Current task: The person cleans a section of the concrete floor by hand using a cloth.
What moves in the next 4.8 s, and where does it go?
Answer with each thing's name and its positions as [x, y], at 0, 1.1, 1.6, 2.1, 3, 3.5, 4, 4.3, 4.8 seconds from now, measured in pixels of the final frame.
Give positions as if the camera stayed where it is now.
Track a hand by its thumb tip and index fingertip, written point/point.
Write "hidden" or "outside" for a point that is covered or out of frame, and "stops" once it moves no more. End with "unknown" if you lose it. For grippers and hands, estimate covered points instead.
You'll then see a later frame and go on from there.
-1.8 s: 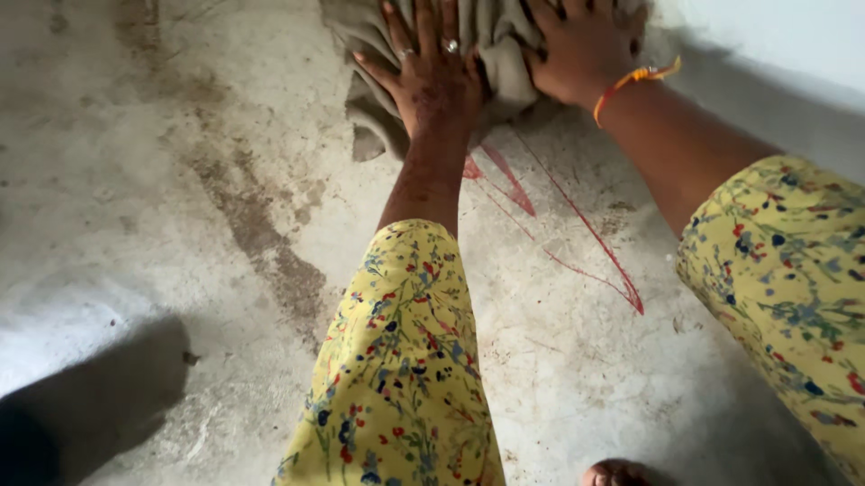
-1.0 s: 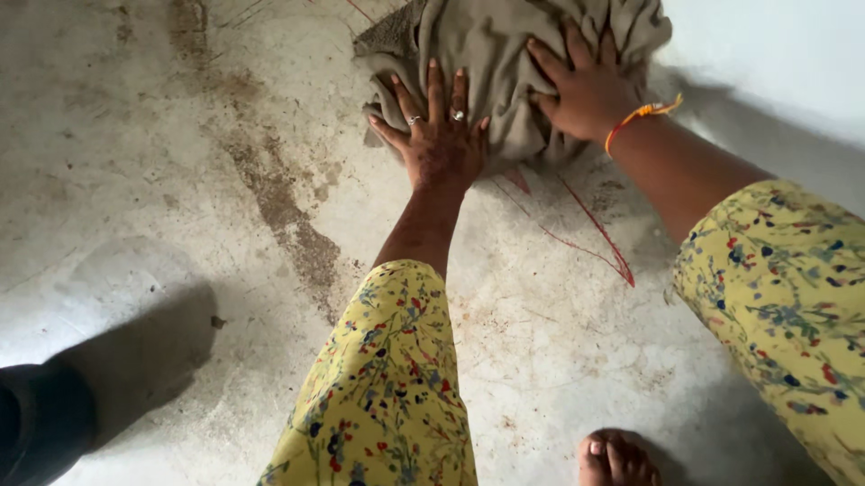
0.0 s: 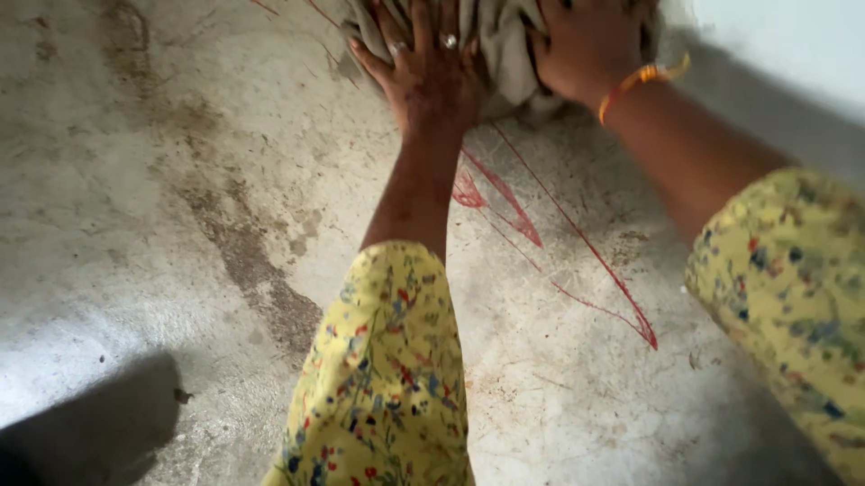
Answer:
grey-brown cleaning cloth: [503, 38] [495, 39] [502, 37] [499, 49] [520, 61] [520, 55] [532, 85] [523, 38] [522, 49]
left hand: [470, 45]/outside [479, 79]/[455, 16] [479, 57]/outside [484, 66]/[451, 6] [494, 78]/[467, 15] [497, 117]/[470, 56] [499, 138]/[480, 73] [498, 82]/[477, 15] [499, 113]/[475, 52]

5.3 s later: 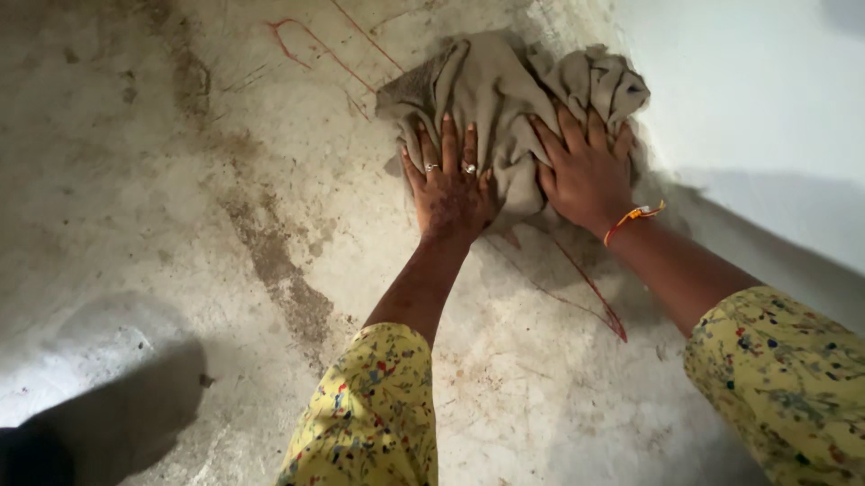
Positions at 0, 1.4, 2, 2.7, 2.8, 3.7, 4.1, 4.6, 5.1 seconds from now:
grey-brown cleaning cloth: [511, 119] [528, 152] [543, 178] [541, 132] [540, 136] [551, 158] [554, 166] [576, 193] [548, 129]
left hand: [490, 171]/[469, 122] [514, 212]/[489, 159] [531, 241]/[515, 184] [531, 179]/[515, 126] [531, 187]/[516, 133] [553, 230]/[540, 174] [554, 230]/[540, 174] [571, 265]/[553, 206] [556, 197]/[538, 143]
right hand: [542, 165]/[537, 117] [559, 215]/[558, 170] [578, 235]/[561, 189] [568, 178]/[558, 136] [576, 193]/[570, 150] [576, 197]/[559, 151] [587, 218]/[580, 178] [587, 283]/[606, 221] [590, 186]/[575, 138]

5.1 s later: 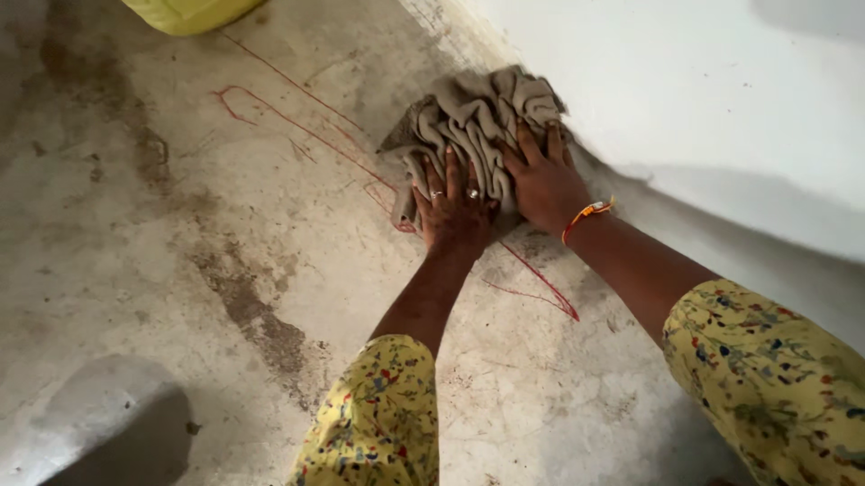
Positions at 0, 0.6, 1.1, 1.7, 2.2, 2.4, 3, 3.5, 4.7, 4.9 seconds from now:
grey-brown cleaning cloth: [476, 143] [527, 197] [537, 205] [498, 149] [515, 194] [516, 195] [496, 149] [503, 187] [492, 170] [501, 186]
left hand: [496, 202]/[471, 157] [547, 266]/[523, 218] [559, 273]/[534, 224] [517, 212]/[494, 166] [527, 264]/[505, 215] [529, 267]/[508, 218] [514, 215]/[493, 166] [502, 257]/[483, 208] [506, 238]/[486, 189] [499, 261]/[481, 210]
right hand: [523, 187]/[501, 147] [569, 273]/[566, 227] [563, 271]/[562, 228] [536, 201]/[525, 166] [546, 265]/[549, 217] [549, 261]/[548, 212] [541, 204]/[524, 164] [562, 235]/[539, 198] [555, 214]/[529, 179] [568, 239]/[538, 200]

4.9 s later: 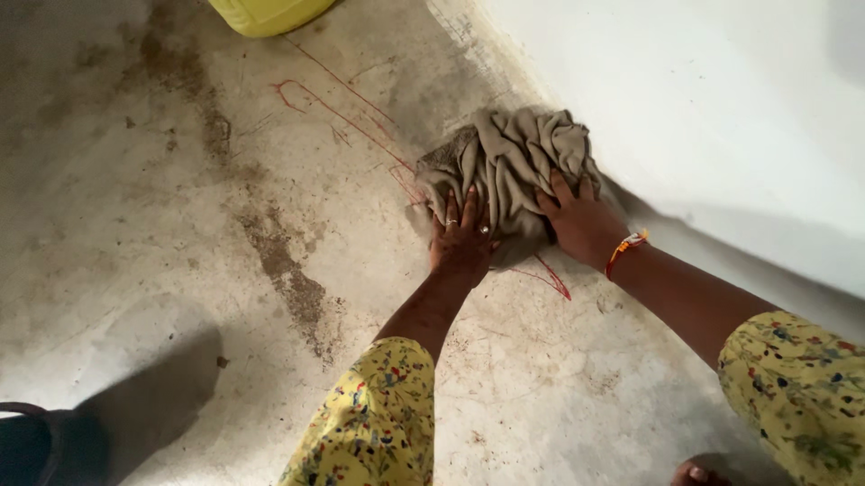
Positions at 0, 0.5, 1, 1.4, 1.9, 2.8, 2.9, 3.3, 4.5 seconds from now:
grey-brown cleaning cloth: [506, 175] [507, 185] [501, 161] [505, 171] [518, 196] stops
left hand: [499, 243]/[487, 197] [502, 258]/[493, 214] [505, 220]/[495, 182] [508, 246]/[501, 200] [533, 265]/[518, 219] [529, 256]/[520, 212] [530, 259]/[520, 214] [529, 258]/[520, 212] [522, 269]/[517, 222]
right hand: [562, 226]/[538, 191] [553, 235]/[533, 201] [545, 199]/[518, 167] [575, 218]/[540, 188] [592, 238]/[554, 211] stops

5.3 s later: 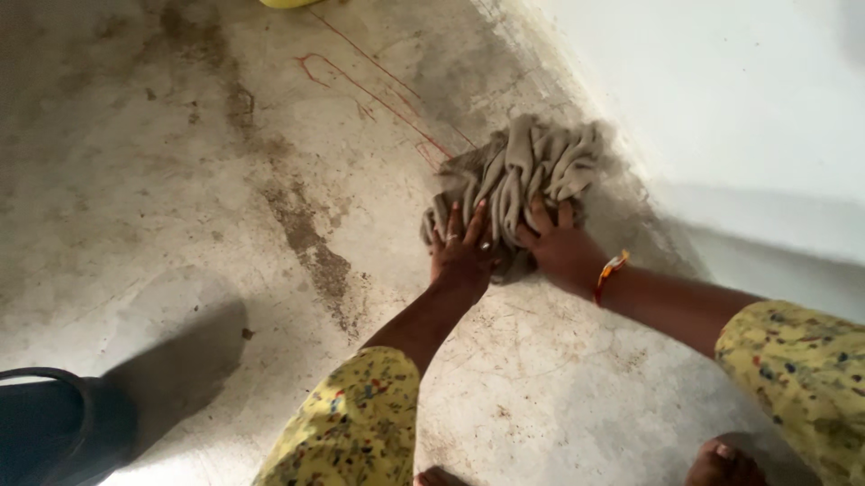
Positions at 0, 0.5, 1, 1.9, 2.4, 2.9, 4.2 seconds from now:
grey-brown cleaning cloth: [514, 186] [370, 250] [297, 278] [412, 195] [338, 276] [286, 252] [380, 217]
left hand: [500, 263]/[494, 222] [363, 323]/[353, 285] [312, 331]/[282, 302] [423, 252]/[399, 216] [340, 330]/[305, 301] [271, 286]/[237, 268] [372, 260]/[340, 229]
right hand: [544, 254]/[514, 225] [411, 313]/[391, 294] [354, 310]/[332, 305] [499, 235]/[465, 212] [416, 314]/[384, 300] [352, 265]/[317, 256] [422, 287]/[413, 261]

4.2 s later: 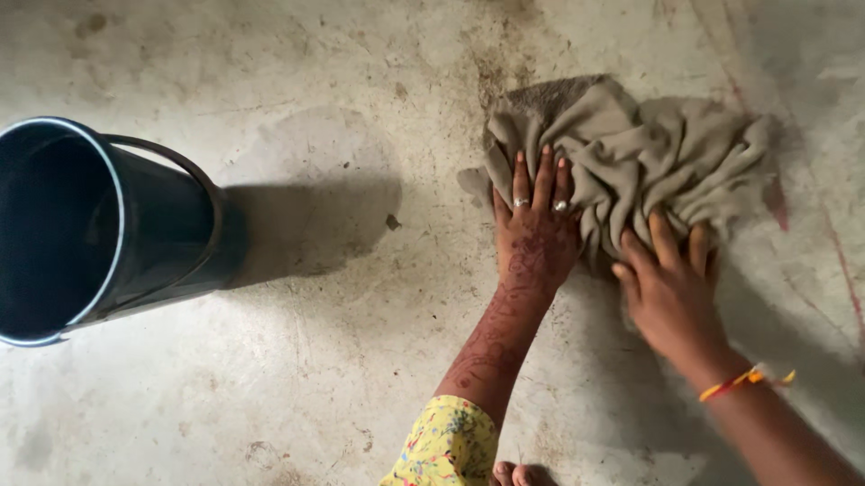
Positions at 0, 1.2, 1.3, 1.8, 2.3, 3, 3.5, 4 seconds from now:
grey-brown cleaning cloth: [622, 165] [559, 169] [548, 174] [658, 161] [764, 149] [634, 201] [538, 182] [549, 142]
left hand: [579, 211]/[563, 155] [517, 239]/[495, 198] [513, 238]/[493, 198] unknown
right hand: [620, 271]/[625, 236] [566, 273]/[563, 236] [546, 275]/[548, 240] unknown

